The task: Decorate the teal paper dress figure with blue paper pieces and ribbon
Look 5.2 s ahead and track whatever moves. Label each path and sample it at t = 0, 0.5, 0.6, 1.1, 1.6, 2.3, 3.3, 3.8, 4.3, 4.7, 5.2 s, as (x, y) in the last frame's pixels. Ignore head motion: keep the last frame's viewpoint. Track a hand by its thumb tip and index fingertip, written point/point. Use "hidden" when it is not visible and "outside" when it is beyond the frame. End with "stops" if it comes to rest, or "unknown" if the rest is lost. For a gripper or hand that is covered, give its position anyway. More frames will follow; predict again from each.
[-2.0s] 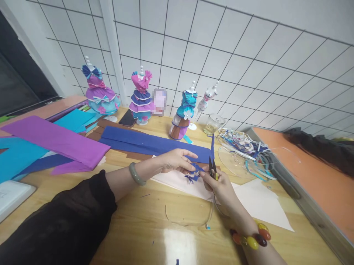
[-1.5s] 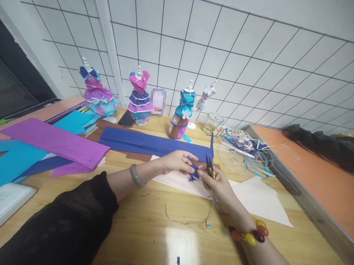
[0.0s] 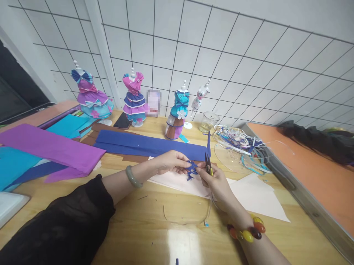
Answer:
yellow and black thread snips: (209, 165) (202, 172) (199, 173) (198, 174) (197, 176) (209, 166) (207, 166) (206, 166) (208, 166) (225, 163) (224, 172)
layered blue paper flower cutouts: (192, 167) (188, 160) (187, 160) (189, 163) (189, 165) (189, 166) (190, 168) (192, 172) (192, 170) (191, 165) (191, 169)
left hand: (193, 166)/(192, 167) (189, 158)/(187, 159) (189, 157)/(187, 158) (189, 161)/(189, 162) (188, 163)/(188, 165) (189, 163)/(189, 166) (193, 168)/(192, 170) (197, 172)/(196, 163) (197, 169)/(192, 172) (194, 166)/(190, 169) (193, 169)/(191, 171)
right hand: (197, 168)/(198, 167) (203, 167)/(196, 177) (201, 168)/(194, 180) (199, 168)/(194, 180) (198, 170)/(197, 184) (201, 169)/(199, 169) unknown

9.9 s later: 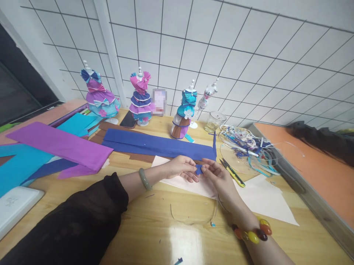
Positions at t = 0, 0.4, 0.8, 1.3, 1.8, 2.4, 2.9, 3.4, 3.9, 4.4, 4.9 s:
layered blue paper flower cutouts: (199, 169) (198, 170) (198, 170) (199, 170) (198, 171) (200, 169) (210, 164) (210, 168) (210, 168) (209, 168) (210, 163)
right hand: (204, 168)/(203, 161) (203, 168)/(202, 161) (203, 168)/(202, 161) (204, 168)/(202, 162) (202, 169)/(201, 162) (207, 165)/(204, 160) (212, 165)/(212, 158) (216, 172)/(214, 170) (216, 170)/(213, 175) (212, 171)/(209, 171) (214, 165)/(214, 170)

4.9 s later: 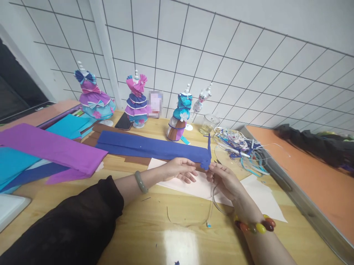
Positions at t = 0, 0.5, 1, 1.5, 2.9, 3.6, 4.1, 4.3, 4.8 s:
layered blue paper flower cutouts: (205, 165) (194, 170) (195, 172) (194, 173) stops
left hand: (197, 168)/(197, 168) (196, 171)/(194, 172) (197, 174)/(196, 177) (196, 174)/(196, 176) stops
right hand: (209, 167)/(209, 171) (204, 167)/(201, 171) (200, 171)/(198, 166) (198, 172)/(195, 170) (199, 174)/(195, 174) (199, 177)/(194, 177) (200, 176)/(197, 173) (197, 178)/(195, 176) (198, 176)/(195, 177)

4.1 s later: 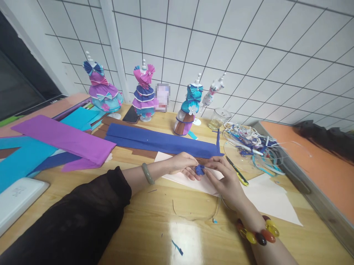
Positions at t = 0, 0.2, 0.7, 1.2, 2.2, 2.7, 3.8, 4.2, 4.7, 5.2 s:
layered blue paper flower cutouts: (200, 170) (199, 169) (200, 169) (201, 169) (200, 169) (201, 169) (200, 172) (188, 173) stops
thin blue paper flower: hidden hidden hidden hidden hidden hidden (215, 161) (207, 165) (204, 166) (204, 166)
left hand: (201, 166)/(202, 171) (202, 165)/(201, 169) (202, 166)/(201, 169) (205, 167)/(203, 173) (205, 165)/(203, 170) (204, 165)/(202, 169) (202, 168)/(199, 172) (187, 164)/(181, 168) (206, 169)/(202, 170) (204, 169)/(201, 172)
right hand: (207, 171)/(204, 168) (204, 173)/(202, 171) (206, 171)/(202, 172) (202, 172)/(204, 173) (205, 171)/(204, 172) (207, 170)/(204, 172) (218, 163)/(217, 163) (212, 167)/(211, 168) (210, 166)/(208, 167) (206, 169)/(205, 171)

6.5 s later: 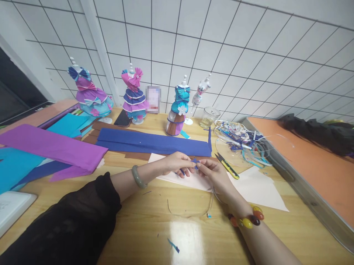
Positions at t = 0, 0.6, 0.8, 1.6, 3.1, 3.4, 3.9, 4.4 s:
teal and brown paper dress figure: (179, 108) (179, 108) (179, 108) (179, 108) (179, 108) (179, 108) (178, 111) (178, 99)
left hand: (197, 166)/(194, 170) (196, 168)/(194, 171) (196, 169)/(195, 173) (197, 167)/(195, 171) (174, 126)/(173, 130) (170, 100)/(168, 97) (189, 82)/(186, 83) (195, 56)/(192, 61)
right hand: (198, 163)/(197, 167) (206, 156)/(197, 165) (206, 156)/(195, 165) (198, 163)/(197, 168) (194, 167)/(195, 169) (194, 167)/(194, 167) (194, 168)/(194, 168) (198, 164)/(198, 164)

